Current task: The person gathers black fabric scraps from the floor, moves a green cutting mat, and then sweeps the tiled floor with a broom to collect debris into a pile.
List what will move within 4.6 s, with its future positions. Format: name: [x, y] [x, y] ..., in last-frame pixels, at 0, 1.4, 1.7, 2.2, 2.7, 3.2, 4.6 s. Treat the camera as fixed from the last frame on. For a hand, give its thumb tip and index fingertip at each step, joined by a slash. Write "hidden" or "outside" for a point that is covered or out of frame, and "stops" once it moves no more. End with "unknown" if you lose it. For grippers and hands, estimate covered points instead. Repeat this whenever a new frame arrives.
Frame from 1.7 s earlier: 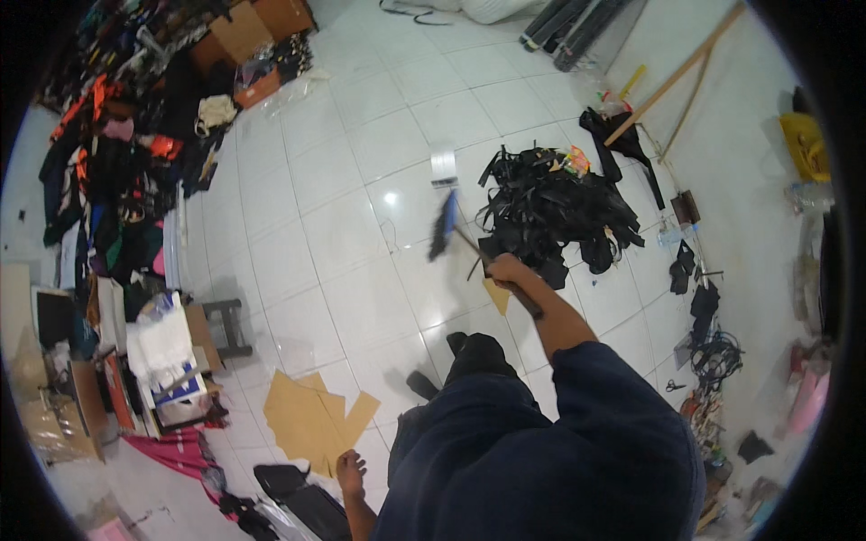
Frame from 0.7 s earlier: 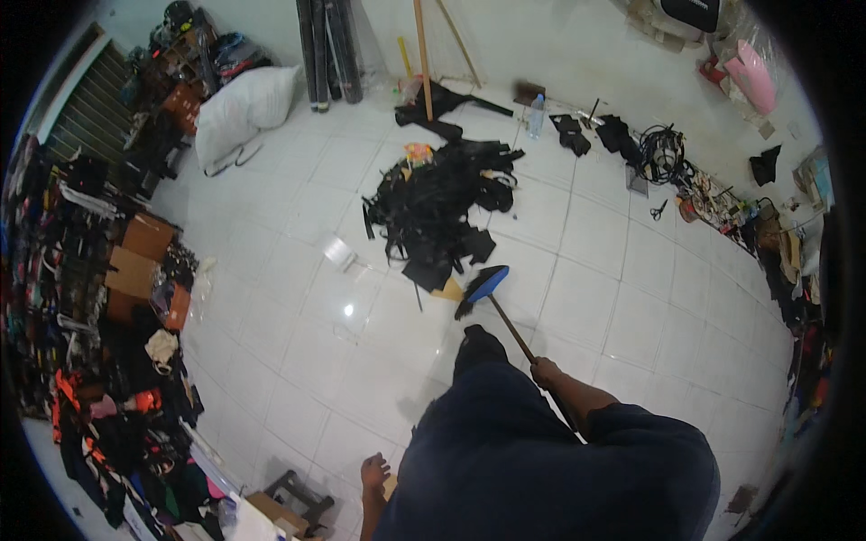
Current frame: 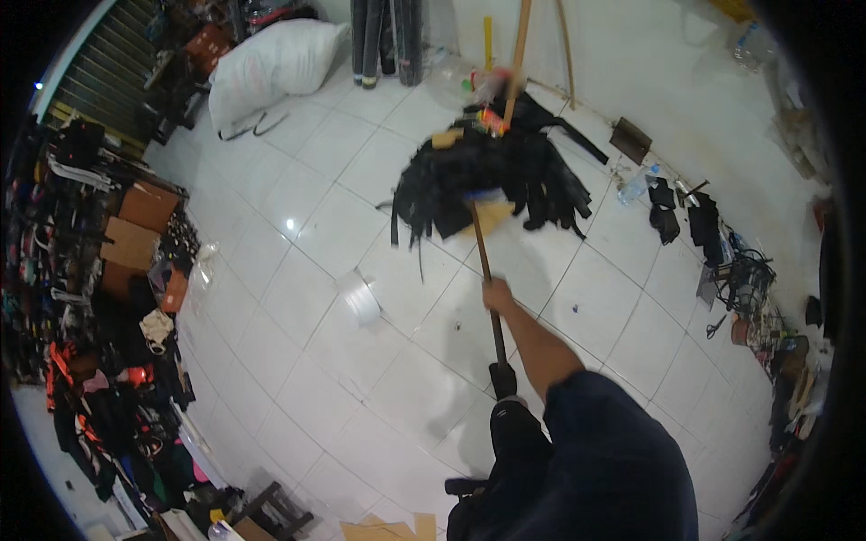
broom with blue head: [482, 248] [607, 455] [615, 331] [654, 256] [631, 444] [591, 165] [537, 397]
pile of black fabric scraps: [487, 173] [527, 150] [527, 150] [600, 127] [601, 158] [593, 138] [467, 117]
tan triangular paper piece: [490, 216] [424, 195] stops
left hand: outside outside outside [585, 519]/[581, 520] [616, 523]/[612, 522] [695, 443]/[693, 443] [569, 460]/[569, 458]
right hand: [488, 281]/[490, 283] [614, 517]/[613, 511] [634, 398]/[633, 394] [699, 323]/[694, 315] [679, 414]/[670, 415] [636, 178]/[625, 172] [614, 346]/[595, 350]

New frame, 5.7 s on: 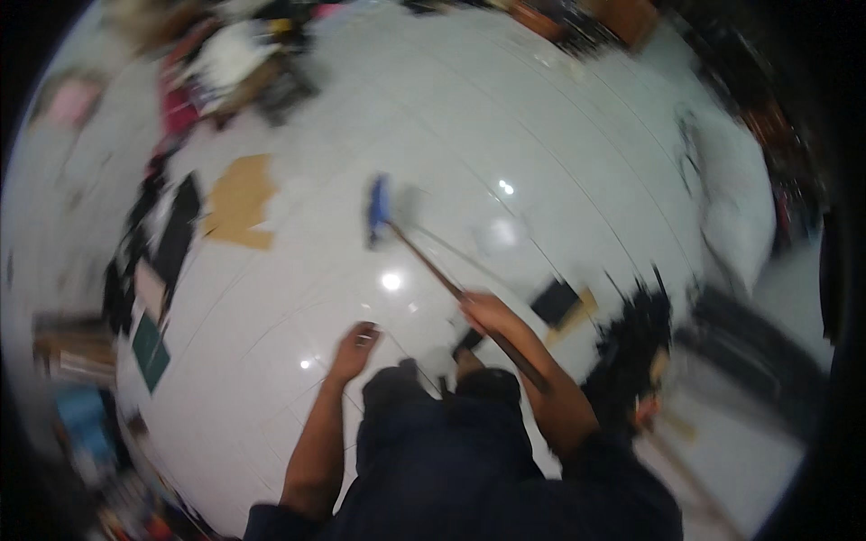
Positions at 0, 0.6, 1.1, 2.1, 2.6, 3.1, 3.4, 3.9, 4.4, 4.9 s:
broom with blue head: [418, 253] [657, 329] [589, 341] [589, 427] [676, 331] [648, 352] [670, 375] [679, 377] [560, 445] [586, 476]
pile of black fabric scraps: [626, 358] [627, 363] [637, 380] [627, 397] [664, 404] [640, 361] [633, 379] [626, 382] [629, 398] [630, 383]
curled translucent plastic strip: hidden [659, 316] [589, 250] [590, 223] [590, 223] [637, 289] [659, 310] [676, 312] [653, 336] [653, 336]
tan triangular paper piece: [576, 314] [593, 309] [597, 294] [597, 294] [597, 294] [627, 317] [645, 331] [660, 331] stops
black square fabric piece: [555, 302] [597, 333] [604, 320] [604, 320] [604, 320] hidden hidden hidden hidden hidden
left hand: [373, 338]/[369, 331] [322, 388]/[320, 392] [330, 314]/[329, 310] [333, 334]/[333, 332] [350, 310]/[343, 308] [456, 380]/[443, 379] [459, 343]/[448, 342] [439, 353]/[429, 352] [479, 239]/[468, 235] [450, 296]/[439, 296]
right hand: [463, 306]/[465, 315] [639, 357]/[642, 355] [559, 376]/[565, 366] [556, 444]/[561, 439] [610, 345]/[605, 339] [629, 380]/[625, 378] [653, 402]/[650, 403] [649, 410]/[648, 412] [513, 479]/[524, 474] [553, 487]/[554, 485]

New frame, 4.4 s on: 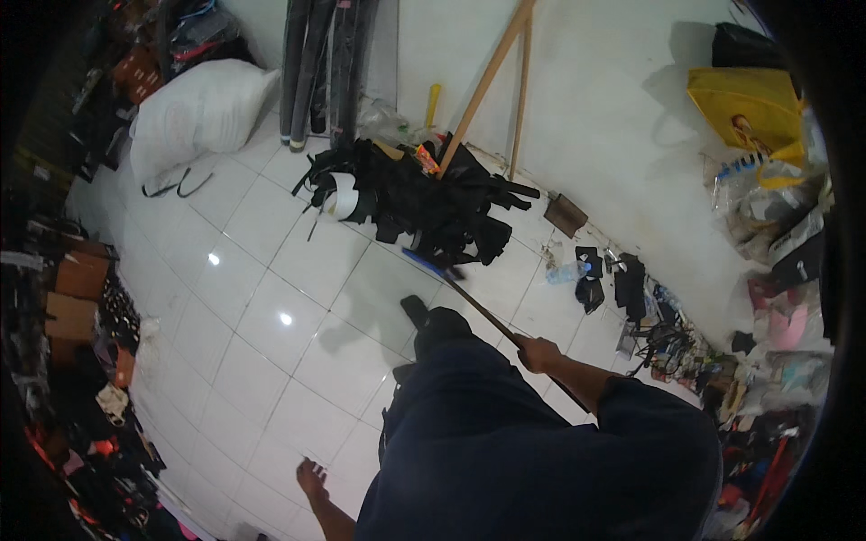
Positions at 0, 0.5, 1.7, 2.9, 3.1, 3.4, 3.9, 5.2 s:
broom with blue head: [475, 303] [502, 234] [535, 161] hidden hidden hidden [504, 173] [504, 173]
pile of black fabric scraps: [413, 206] [408, 185] [441, 198] stops
left hand: [308, 460]/[310, 461] [361, 463]/[366, 466] [452, 420]/[455, 425] [573, 434]/[574, 426] [574, 434]/[575, 424] [563, 442]/[563, 427] [568, 468]/[565, 455] [629, 491]/[625, 488]
right hand: [522, 352]/[517, 334] [537, 260]/[535, 255] [566, 117]/[567, 117] [455, 393]/[443, 378] [457, 436]/[445, 421] [456, 503]/[440, 493] outside outside

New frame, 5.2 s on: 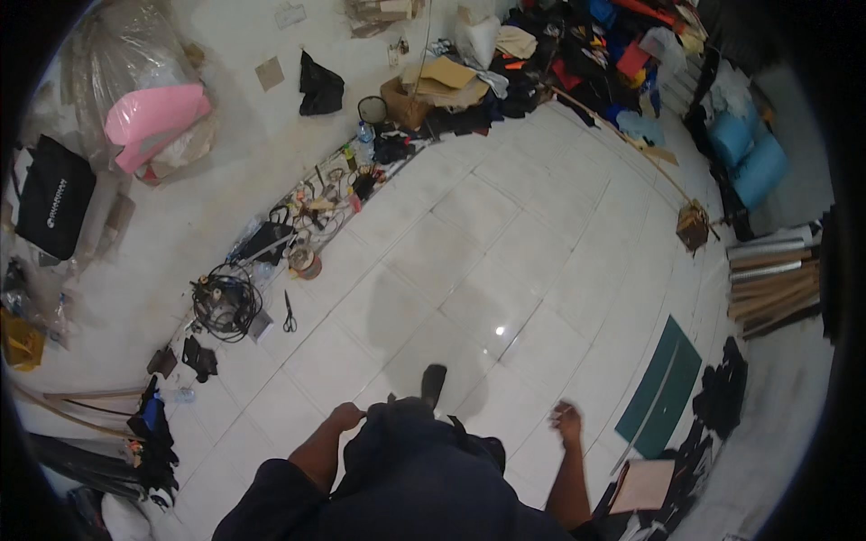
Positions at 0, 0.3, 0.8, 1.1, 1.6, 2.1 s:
left hand: [355, 418]/[355, 417] [385, 297]/[377, 302] [449, 262]/[441, 272] [434, 226]/[428, 237] [424, 156]/[418, 166] [453, 129]/[452, 136]
right hand: [554, 403]/[552, 401] [531, 394]/[528, 400] [568, 243]/[573, 246] [514, 191]/[517, 191] [474, 137]/[478, 142] [464, 115]/[467, 118]

